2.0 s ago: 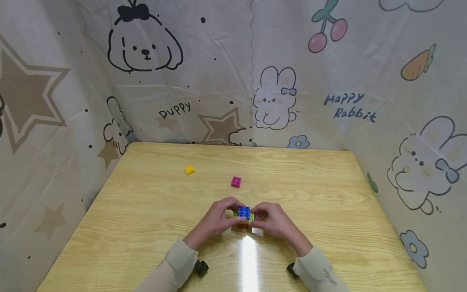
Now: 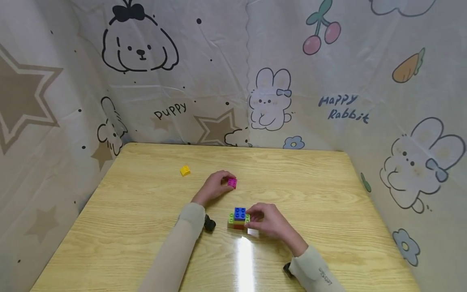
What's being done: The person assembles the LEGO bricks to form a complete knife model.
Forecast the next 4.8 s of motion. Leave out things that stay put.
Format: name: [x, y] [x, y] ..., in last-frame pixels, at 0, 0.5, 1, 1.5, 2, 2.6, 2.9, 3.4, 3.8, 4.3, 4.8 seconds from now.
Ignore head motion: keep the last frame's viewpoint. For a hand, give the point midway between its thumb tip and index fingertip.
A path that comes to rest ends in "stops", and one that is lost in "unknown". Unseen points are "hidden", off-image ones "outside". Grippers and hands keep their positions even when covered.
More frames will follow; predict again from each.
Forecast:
magenta LEGO brick: [232, 182] [233, 182] [235, 188] [238, 204] [238, 210] stops
left hand: [235, 182] [235, 181] [237, 187] [240, 203] [241, 209] stops

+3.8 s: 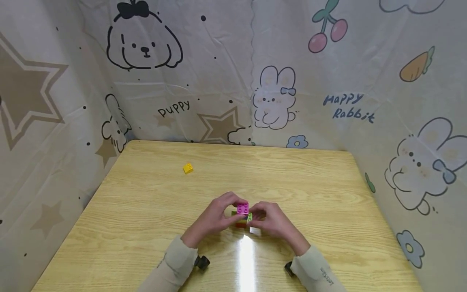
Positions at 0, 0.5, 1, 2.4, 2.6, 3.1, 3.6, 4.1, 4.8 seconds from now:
left hand: [246, 209] [245, 209] [245, 209] [245, 209] [245, 209] [228, 184] [194, 161] [190, 162] [192, 166]

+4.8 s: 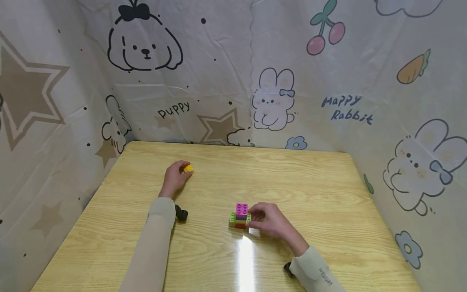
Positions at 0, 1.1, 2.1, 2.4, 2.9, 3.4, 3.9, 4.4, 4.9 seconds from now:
yellow sloped LEGO brick: [188, 169] [216, 184] [237, 198] [240, 201] [241, 203] stops
left hand: [192, 167] [218, 182] [237, 197] [241, 200] [245, 203] stops

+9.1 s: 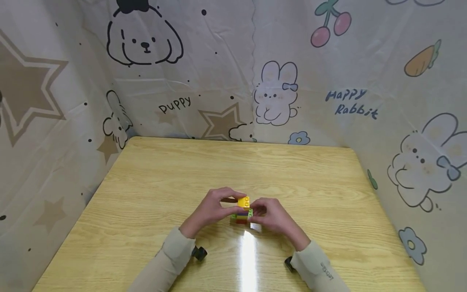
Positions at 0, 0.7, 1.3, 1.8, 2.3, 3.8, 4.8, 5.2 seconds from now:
magenta LEGO brick: [244, 208] [244, 208] [244, 208] [243, 207] [243, 207] [243, 203] [245, 183] [245, 180]
yellow sloped LEGO brick: [244, 201] [244, 201] [244, 200] [243, 200] [244, 199] [244, 195] [246, 176] [246, 173]
red, green, yellow and blue LEGO assembly: [242, 217] [242, 217] [242, 216] [242, 214] [242, 214] [243, 211] [244, 199] [245, 197]
left hand: [244, 202] [244, 201] [243, 200] [240, 202] [236, 208] [237, 204] [239, 191] [240, 189]
right hand: [248, 213] [247, 212] [247, 211] [247, 210] [247, 211] [247, 207] [249, 195] [249, 193]

